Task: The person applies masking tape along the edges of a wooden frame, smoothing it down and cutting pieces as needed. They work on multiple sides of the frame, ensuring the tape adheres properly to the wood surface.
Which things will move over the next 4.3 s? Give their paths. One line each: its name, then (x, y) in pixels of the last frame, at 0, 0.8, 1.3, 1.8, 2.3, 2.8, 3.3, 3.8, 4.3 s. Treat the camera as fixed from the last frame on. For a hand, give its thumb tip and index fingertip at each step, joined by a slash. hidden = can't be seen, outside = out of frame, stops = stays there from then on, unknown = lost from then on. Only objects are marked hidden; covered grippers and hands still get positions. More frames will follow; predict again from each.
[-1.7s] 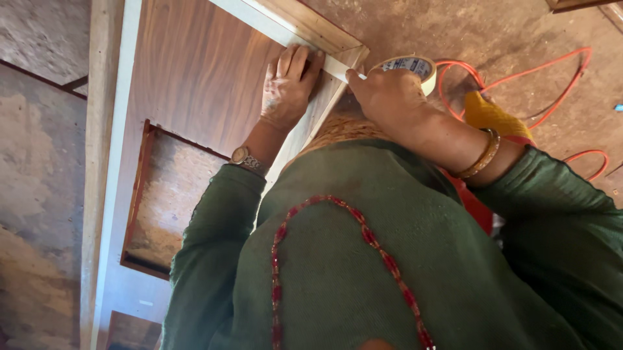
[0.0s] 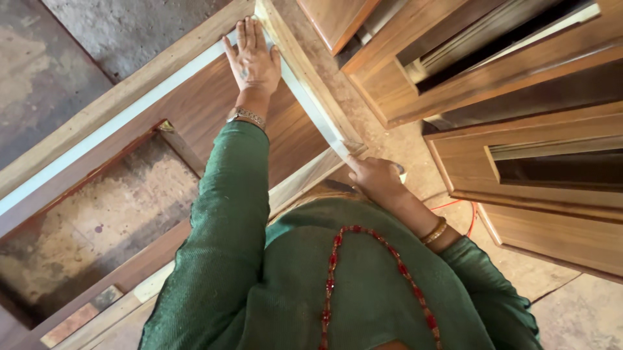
roll of masking tape: (398, 173) hidden hidden (358, 182) hidden hidden hidden hidden hidden
flat metal blade with orange handle: (83, 316) (83, 316) (83, 316) (83, 316) (70, 319) outside (5, 260) (19, 246) (82, 182)
left hand: (274, 44)/(254, 15) (136, 150)/(131, 146) (74, 341)/outside (96, 304)/(63, 309) (82, 309)/(45, 318) (23, 298)/(7, 302) (5, 217)/outside (52, 200)/(24, 206) (146, 164)/(143, 156)
right hand: (350, 175)/(346, 155) (357, 172)/(362, 160) (354, 172)/(350, 146) stops

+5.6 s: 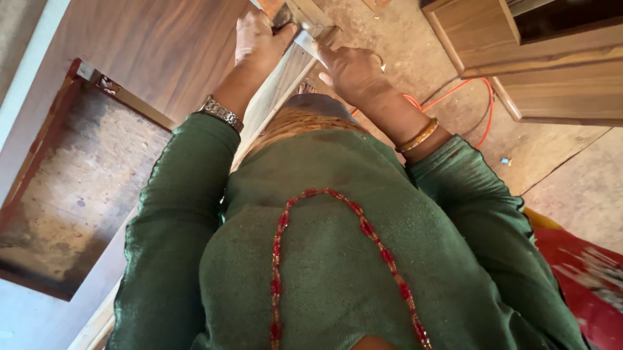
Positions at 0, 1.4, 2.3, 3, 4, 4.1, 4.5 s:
roll of masking tape: (377, 62) (378, 63) (403, 13) outside (225, 79) (216, 91) (187, 123)
flat metal blade with orange handle: (275, 9) (281, 11) outside (181, 14) outside outside outside
left hand: (295, 26)/(285, 18) (292, 32)/(269, 22) (283, 19)/(283, 22) (228, 41)/(233, 36) (20, 274)/(27, 271) (11, 281)/(20, 277) (11, 284)/(13, 281)
right hand: (323, 77)/(322, 46) (329, 68)/(321, 45) (390, 54)/(397, 35) outside (223, 95)/(211, 63) (213, 107)/(200, 75) (184, 136)/(169, 108)

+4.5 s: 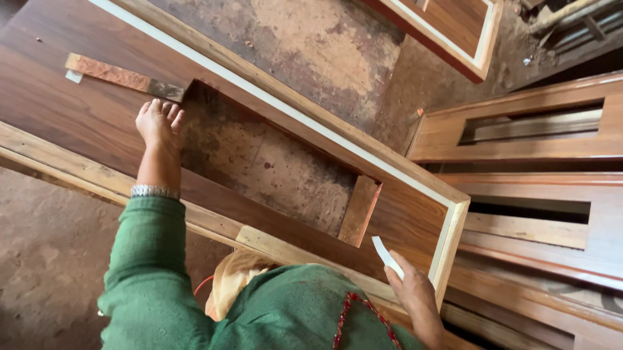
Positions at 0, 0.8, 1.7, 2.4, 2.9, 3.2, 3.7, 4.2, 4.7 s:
roll of masking tape: (394, 266) (344, 224) (243, 285) (264, 259) (230, 218) (248, 217) (267, 221) (267, 211) (253, 204)
left hand: (157, 98)/(157, 97) (311, 235)/(313, 226) (246, 291)/(255, 285) (270, 267)/(267, 260) (239, 233)/(227, 226) (251, 236)/(251, 216) (275, 240)/(271, 220) (276, 233)/(272, 214) (255, 224)/(259, 206)
right hand: (386, 266)/(392, 250) (348, 240)/(350, 209) (316, 279)/(303, 263) (359, 231)/(359, 219) (261, 217)/(275, 192) (277, 215)/(277, 204) (297, 214)/(295, 205) (305, 215)/(304, 212) (300, 218)/(303, 218)

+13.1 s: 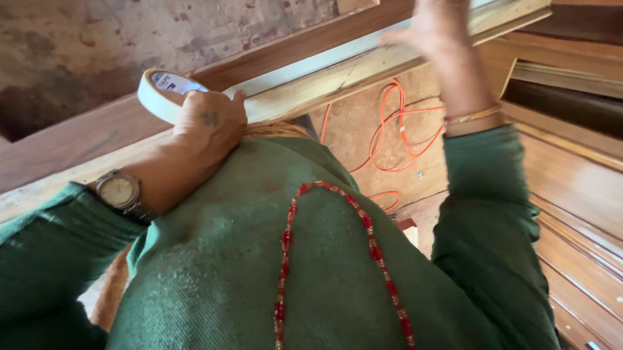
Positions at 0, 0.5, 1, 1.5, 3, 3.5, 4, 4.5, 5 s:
roll of masking tape: (173, 96) (173, 96) (174, 95) (178, 99) outside outside outside outside outside
left hand: (225, 119)/(238, 89) (222, 121)/(234, 94) (230, 118)/(237, 94) (217, 133)/(223, 91) (46, 192)/(79, 161) (44, 186)/(77, 156) (47, 179)/(81, 154) (45, 185)/(78, 162) (28, 194)/(66, 168)

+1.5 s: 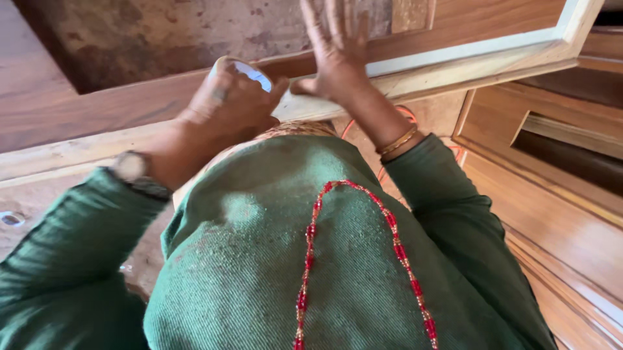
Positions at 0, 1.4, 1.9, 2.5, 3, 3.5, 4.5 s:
roll of masking tape: (243, 80) (44, 120) (36, 120) (36, 120) (30, 126) (33, 119) (49, 116)
left hand: (270, 117)/(284, 80) (98, 147)/(134, 124) (98, 141)/(133, 120) (102, 136)/(136, 119) (99, 140)/(132, 126) (83, 146)/(120, 128) (112, 149)/(113, 141)

